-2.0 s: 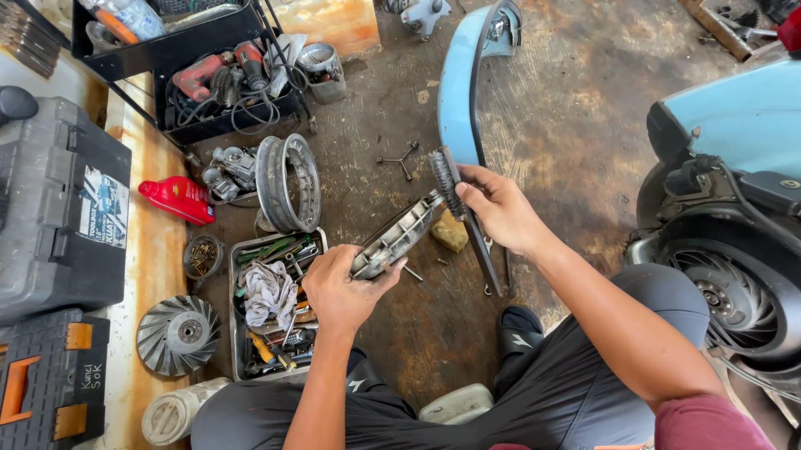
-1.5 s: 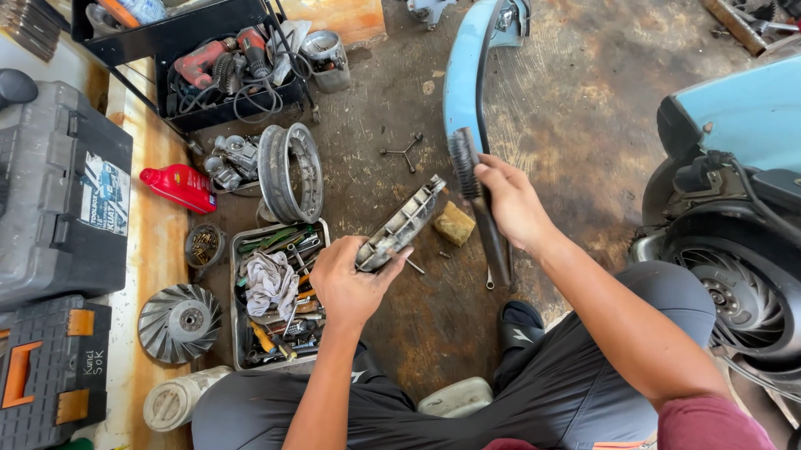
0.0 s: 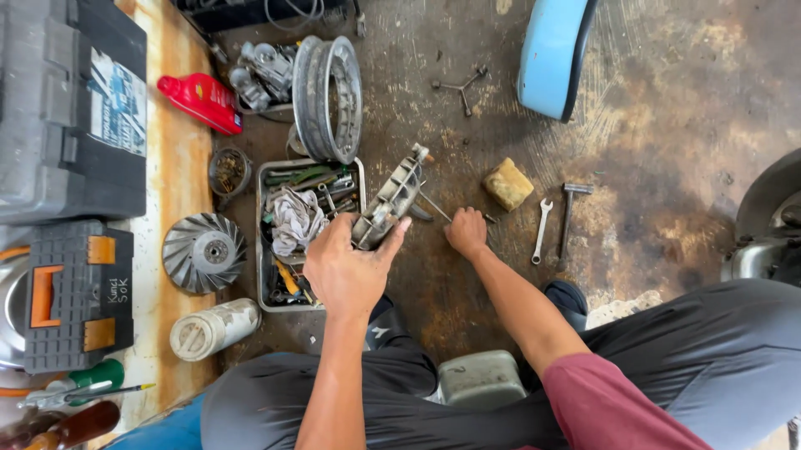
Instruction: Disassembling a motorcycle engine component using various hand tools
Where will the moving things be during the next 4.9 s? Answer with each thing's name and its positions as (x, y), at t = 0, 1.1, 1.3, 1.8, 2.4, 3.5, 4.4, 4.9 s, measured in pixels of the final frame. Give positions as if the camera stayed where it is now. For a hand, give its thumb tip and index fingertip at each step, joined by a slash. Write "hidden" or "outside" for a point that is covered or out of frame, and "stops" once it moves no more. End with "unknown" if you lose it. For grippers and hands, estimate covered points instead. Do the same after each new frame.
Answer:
round finned metal brake drum: (392, 200) (410, 217) (416, 220) (416, 219) (419, 226) (432, 243) (426, 253) (429, 244)
L-shaped silver wrench: (439, 210) (494, 112) (556, 111) (587, 166) (558, 216) (578, 211) (507, 241) (499, 249)
left hand: (411, 222)/(367, 230) (421, 250)/(386, 234) (431, 253)/(393, 238) (416, 262)/(415, 244) (418, 274)/(422, 253) (441, 290)/(427, 256) (456, 251)/(404, 234) (458, 247)/(407, 228)
right hand: (451, 226)/(460, 220) (479, 160)/(489, 134) (533, 150)/(532, 132) (620, 134)/(612, 101) (522, 211)/(520, 213) (514, 217)/(530, 230) (497, 235)/(493, 243) (498, 246)/(494, 252)

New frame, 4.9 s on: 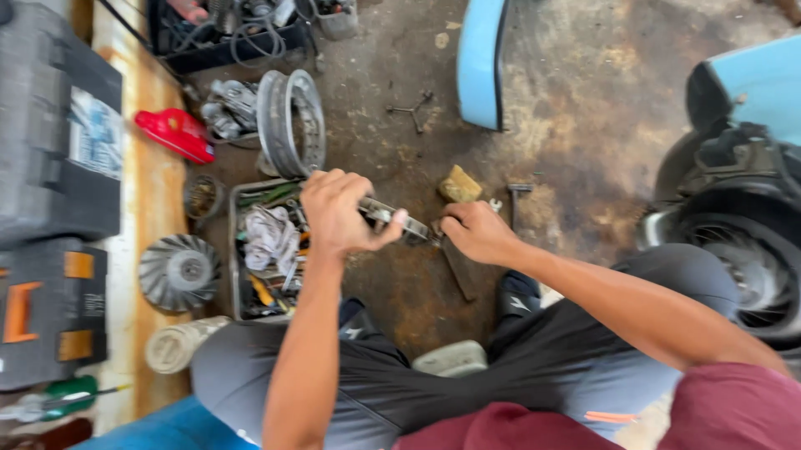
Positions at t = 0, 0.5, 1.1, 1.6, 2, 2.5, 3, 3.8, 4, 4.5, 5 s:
round finned metal brake drum: (382, 216) (378, 218) (385, 223) (389, 225) (389, 220) (386, 218) (379, 216) (382, 223) (380, 224) (378, 202) (383, 199)
L-shaped silver wrench: (448, 225) (447, 222) (451, 190) (466, 226) (468, 229) (477, 236) (477, 239) (464, 233) (458, 233) (442, 223) (437, 240)
left hand: (405, 215)/(363, 206) (401, 214)/(362, 206) (338, 186)/(349, 194) (349, 176)/(362, 195) (348, 177)/(362, 189) (350, 174)/(358, 184) (342, 172)/(350, 185) (328, 157)/(339, 160) (325, 153)/(338, 157) (341, 183)/(390, 191) (356, 198)/(385, 199)
right hand: (446, 222)/(445, 230) (448, 217)/(448, 230) (451, 178)/(434, 195) (436, 192)/(443, 220) (434, 193)/(443, 220) (439, 203)/(438, 230) (435, 208)/(439, 236) (453, 231)/(426, 217) (454, 238)/(417, 212) (432, 242)/(400, 191) (417, 252)/(385, 222)

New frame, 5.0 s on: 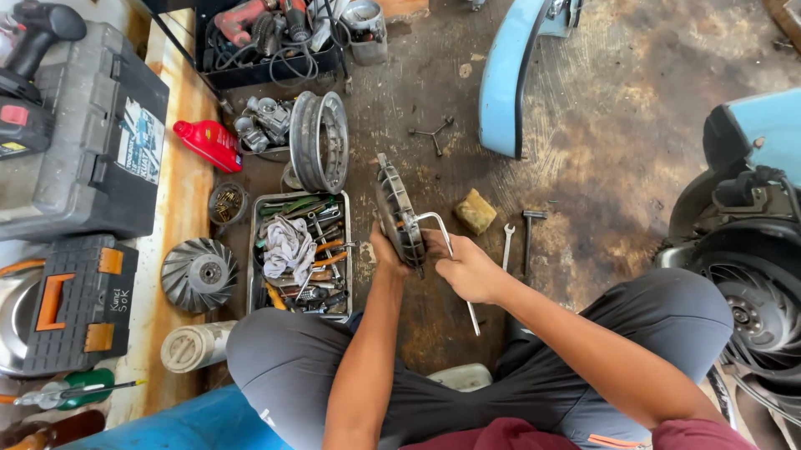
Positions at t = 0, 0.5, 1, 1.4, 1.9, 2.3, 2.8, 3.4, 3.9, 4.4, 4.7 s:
round finned metal brake drum: (398, 214) (401, 211) (383, 207) (396, 226) (417, 221) (426, 212) (430, 206) (439, 208) (428, 210) (435, 227) (428, 230)
L-shaped silver wrench: (452, 256) (449, 254) (444, 231) (453, 246) (469, 254) (479, 244) (480, 242) (480, 237) (470, 242) (471, 235) (463, 231)
left hand: (373, 210)/(400, 213) (375, 205)/(398, 213) (353, 202)/(380, 198) (363, 224)/(392, 212) (393, 221)/(413, 217) (400, 208)/(418, 212) (402, 197)/(417, 204) (419, 221)/(442, 214) (409, 218)/(439, 227) (417, 226)/(441, 245) (415, 230)/(441, 248)
right hand: (432, 267)/(403, 235) (441, 261)/(412, 241) (453, 243)/(439, 254) (458, 256)/(467, 287) (472, 259)/(471, 285) (480, 251)/(476, 275) (478, 250)/(474, 270) (476, 245)/(478, 265) (467, 250)/(469, 264) (459, 263)/(470, 246) (452, 241)/(465, 231)

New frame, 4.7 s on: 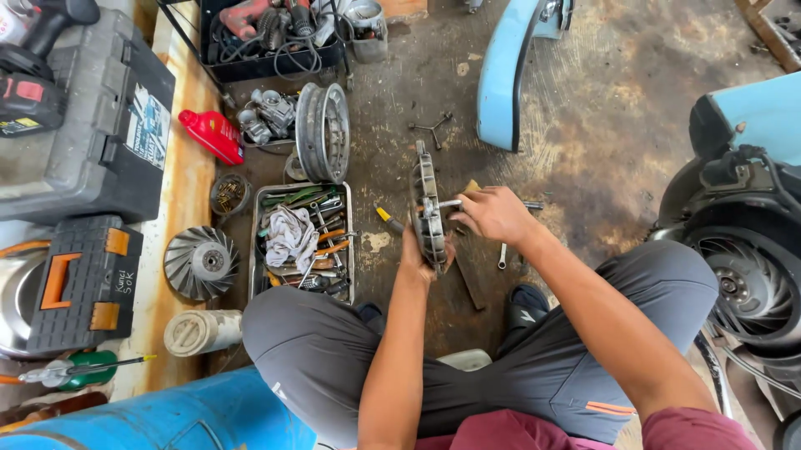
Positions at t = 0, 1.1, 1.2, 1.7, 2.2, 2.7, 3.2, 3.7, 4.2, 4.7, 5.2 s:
round finned metal brake drum: (427, 209) (433, 216) (438, 216) (436, 219) (440, 219) (444, 217) (441, 215) (403, 212) (407, 215) (405, 221) (427, 219)
L-shaped silver wrench: (463, 202) (474, 183) (480, 183) (489, 200) (499, 206) (502, 249) (491, 196) (445, 221) (445, 209) (448, 181) (464, 206)
left hand: (414, 209)/(439, 226) (411, 210)/(433, 218) (412, 205)/(436, 214) (410, 218)/(433, 214) (420, 218)/(442, 223) (421, 208)/(442, 213) (408, 198)/(421, 217) (374, 203)/(404, 210) (379, 206)/(408, 212) (388, 220)/(411, 224) (396, 207)/(416, 218)
right hand: (454, 212)/(465, 203) (471, 161)/(487, 120) (473, 151)/(471, 135) (513, 105)/(494, 143) (537, 178)/(500, 201) (534, 318)/(501, 290) (492, 119)/(489, 161) (425, 201)/(420, 205) (427, 186)/(424, 171) (458, 150)/(460, 105) (440, 173)/(435, 164)

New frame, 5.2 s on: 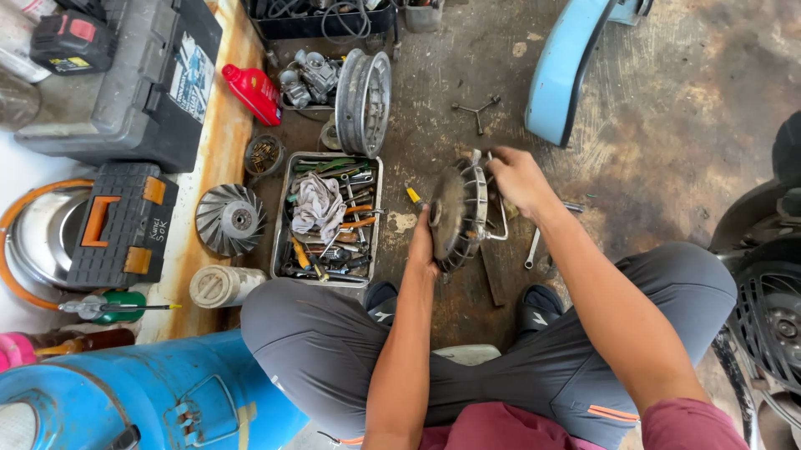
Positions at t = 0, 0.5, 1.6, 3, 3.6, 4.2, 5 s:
round finned metal brake drum: (458, 214) (442, 210) (440, 199) (462, 203) (464, 216) (454, 214) (454, 197)
L-shaped silver wrench: (502, 206) (522, 211) (493, 227) (496, 223) (515, 186) (508, 201) (493, 229)
left hand: (429, 197)/(447, 210) (421, 202)/(443, 211) (424, 203)/(443, 206) (442, 202)/(461, 216) (444, 213)/(466, 220) (436, 226)/(452, 233) (450, 212)/(461, 222)
right hand: (481, 169)/(477, 158) (563, 203)/(530, 204) (497, 279)/(480, 243) (488, 248)/(497, 244) (530, 118)/(525, 111) (549, 89)/(517, 130) (494, 297)/(509, 282)

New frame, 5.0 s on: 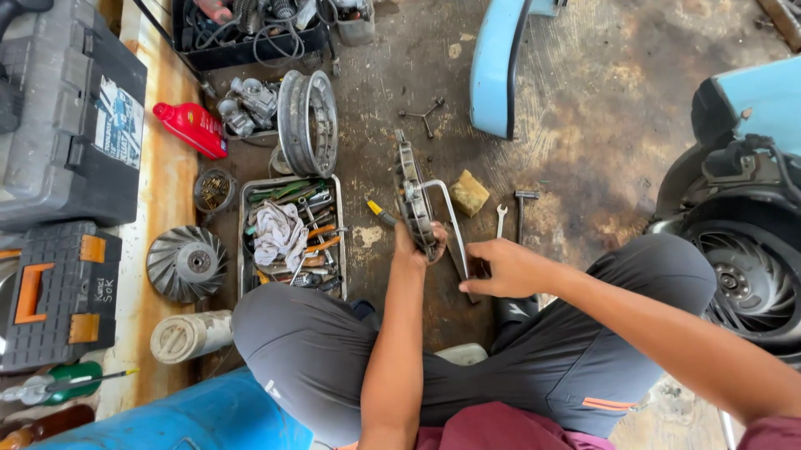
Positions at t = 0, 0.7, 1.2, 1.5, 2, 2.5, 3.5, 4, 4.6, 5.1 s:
round finned metal brake drum: (414, 198) (429, 204) (418, 215) (411, 205) (413, 203) (422, 207) (407, 209) (407, 209) (425, 215) (417, 213)
L-shaped silver wrench: (453, 222) (465, 181) (457, 170) (455, 209) (446, 201) (454, 158) (451, 213) (442, 208) (455, 167) (458, 186)
left hand: (413, 213)/(425, 220) (424, 217)/(432, 226) (406, 229)/(421, 230) (400, 218)/(412, 225) (415, 222)/(430, 225) (411, 215)/(425, 224) (402, 222)/(415, 227) (404, 223)/(415, 227) (412, 221)/(428, 230) (406, 224)/(418, 231)
right hand: (464, 288)/(477, 272) (457, 157)/(464, 148) (468, 138)/(469, 121) (472, 268)/(480, 259) (444, 233)/(457, 221) (456, 113)/(439, 105) (469, 272)/(459, 212) (441, 242)/(444, 220) (454, 143)/(456, 125) (486, 153)/(464, 174)

